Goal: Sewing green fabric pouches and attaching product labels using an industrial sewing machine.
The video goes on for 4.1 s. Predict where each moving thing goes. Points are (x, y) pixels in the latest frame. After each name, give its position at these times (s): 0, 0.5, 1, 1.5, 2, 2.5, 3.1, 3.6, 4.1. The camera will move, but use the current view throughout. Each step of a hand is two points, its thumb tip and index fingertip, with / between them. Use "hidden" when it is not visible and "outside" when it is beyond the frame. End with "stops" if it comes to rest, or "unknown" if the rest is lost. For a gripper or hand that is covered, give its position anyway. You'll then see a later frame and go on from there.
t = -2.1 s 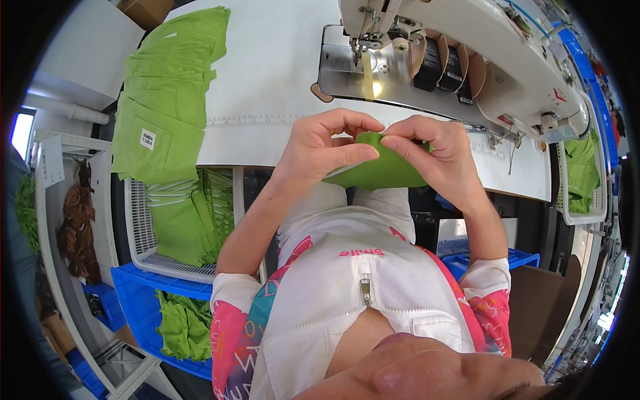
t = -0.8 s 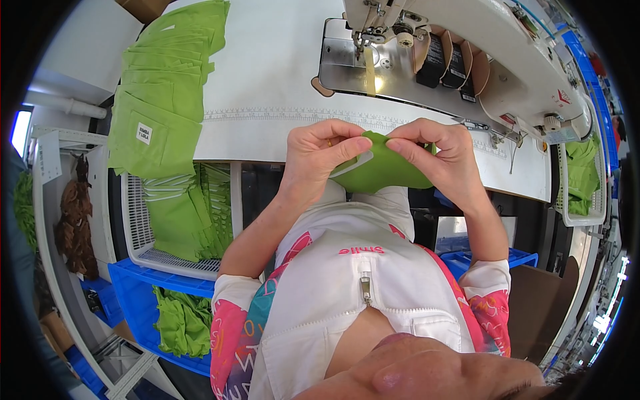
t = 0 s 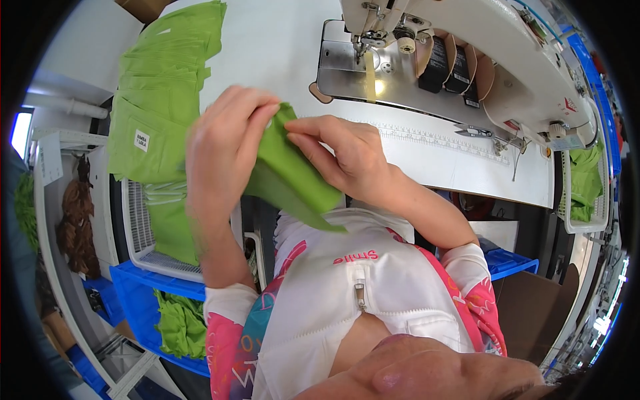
green fabric pouch piece with white strip: (283, 170) (288, 96) (292, 93) (295, 92) (294, 90) (293, 91) (289, 78) (284, 80) (285, 82)
left hand: (274, 106)/(274, 103) (354, 69)/(353, 67) (353, 69)/(348, 66) (349, 63)/(346, 63) (349, 59)/(344, 58) (348, 58)/(345, 54) (353, 86)/(351, 63) (344, 91)/(355, 75) (344, 93)/(356, 78)
right hand: (303, 138)/(302, 122) (368, 97)/(364, 87) (367, 94)/(364, 82) (367, 90)/(367, 83) (368, 85)/(366, 78) (371, 85)/(365, 73) (367, 79)/(365, 69) (419, 50)/(422, 47) (412, 47)/(417, 49)

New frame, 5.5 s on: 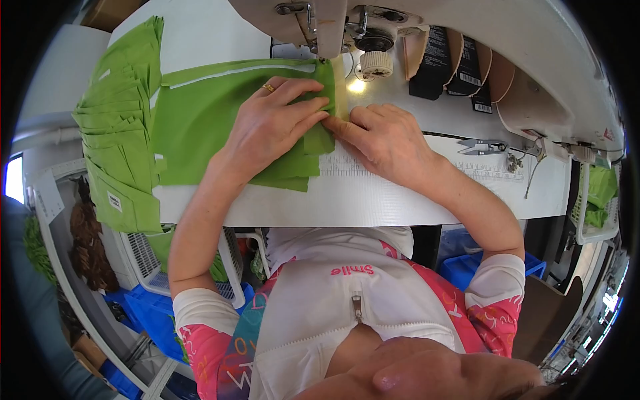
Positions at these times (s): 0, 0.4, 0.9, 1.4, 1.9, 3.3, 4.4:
green fabric pouch piece with white strip: (236, 120) (235, 120) (233, 116) (234, 106) (238, 98) stops
left hand: (316, 117)/(323, 98) (312, 122)/(323, 100) (310, 111)/(320, 96) (314, 91)/(325, 77) (355, 148)/(366, 120) (375, 168)/(385, 171) (367, 169)/(370, 164)
right hand: (349, 138)/(336, 123) (367, 86)/(339, 74) (360, 89)/(339, 73) (362, 89)/(345, 74) (438, 68)/(441, 60) (410, 167)/(412, 146) (408, 178)/(400, 174)

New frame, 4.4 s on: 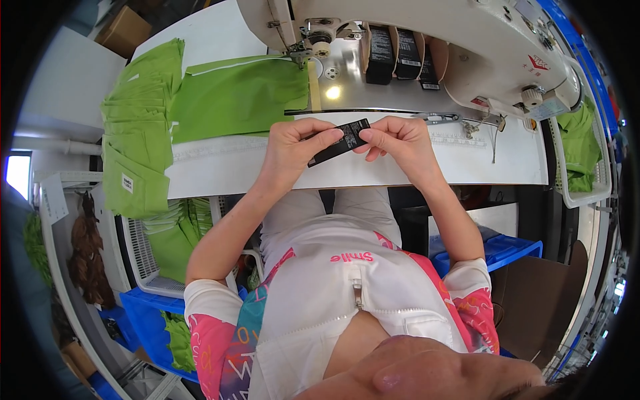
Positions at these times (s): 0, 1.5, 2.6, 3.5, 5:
black printed product label: (338, 142) (281, 163) (285, 88) stops
left hand: (334, 134)/(337, 132) (277, 159)/(280, 155) (288, 82)/(284, 82) stops
right hand: (364, 133)/(360, 135) (296, 94)/(297, 92) (314, 130)/(307, 110) (333, 87)/(325, 79) (334, 96)/(313, 84)

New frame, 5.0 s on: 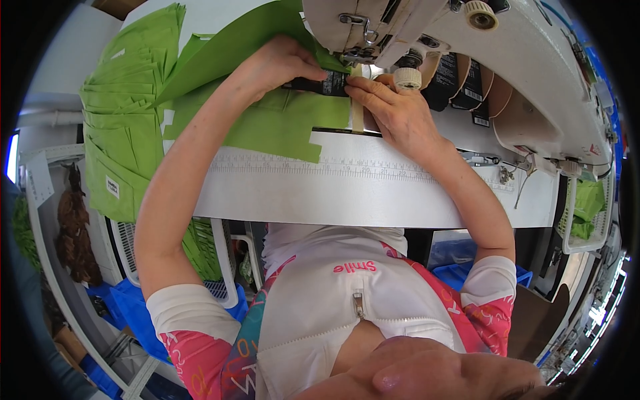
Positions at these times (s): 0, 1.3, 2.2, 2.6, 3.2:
left hand: (325, 77)/(315, 72) (318, 76)/(329, 65) (309, 123)/(325, 116) (311, 126)/(329, 117) (316, 127)/(330, 116)

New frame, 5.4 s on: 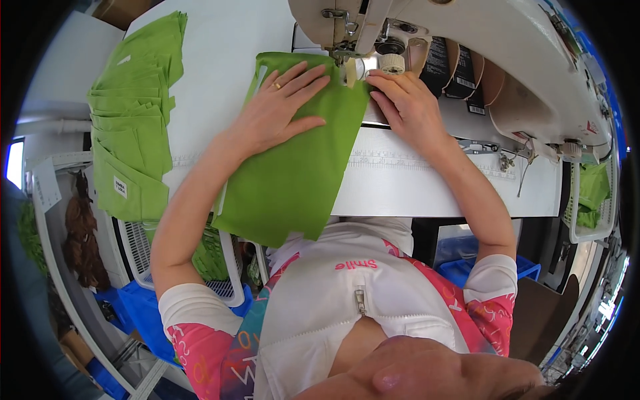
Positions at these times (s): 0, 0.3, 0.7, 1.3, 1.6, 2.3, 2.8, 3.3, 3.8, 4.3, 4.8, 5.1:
left hand: (316, 123)/(322, 84) (300, 133)/(291, 90) (326, 107)/(325, 76) (331, 86)/(328, 79) (333, 82)/(328, 81) (332, 78)/(326, 81) (326, 103)/(328, 92) (333, 93)/(335, 74) (334, 90)/(336, 72) (336, 85)/(338, 67) (309, 217)/(317, 205) (309, 228)/(315, 223)
right hand: (378, 93)/(372, 77) (377, 95)/(371, 80) (357, 124)/(349, 105) (348, 136)/(344, 116) (357, 124)/(349, 107) (357, 118)/(344, 96) (344, 118)/(342, 94) (348, 108)/(352, 86) (349, 105)/(353, 85) (352, 98)/(356, 80) (343, 237)/(340, 225) (337, 228)/(331, 235)

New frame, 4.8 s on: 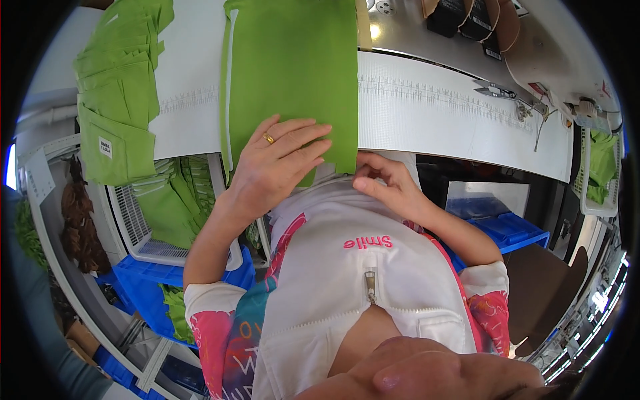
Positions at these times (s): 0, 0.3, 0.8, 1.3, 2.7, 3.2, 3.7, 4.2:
green fabric pouch piece with white strip: (292, 80) (293, 85) (293, 86) (293, 81) outside outside outside (251, 49)
left hand: (313, 161)/(323, 145) (313, 175)/(321, 167) (332, 169)/(340, 159) (327, 166)/(336, 157) (318, 44)/(338, 32) (320, 4)/(339, 1) outside (273, 69)/(256, 61)
right hand: (353, 186)/(347, 173) (345, 174)/(339, 184) (358, 181)/(354, 188) (370, 181)/(362, 167) (365, 52)/(367, 45) (370, 24)/(353, 9) (377, 27)/(370, 10) (369, 55)/(363, 36)

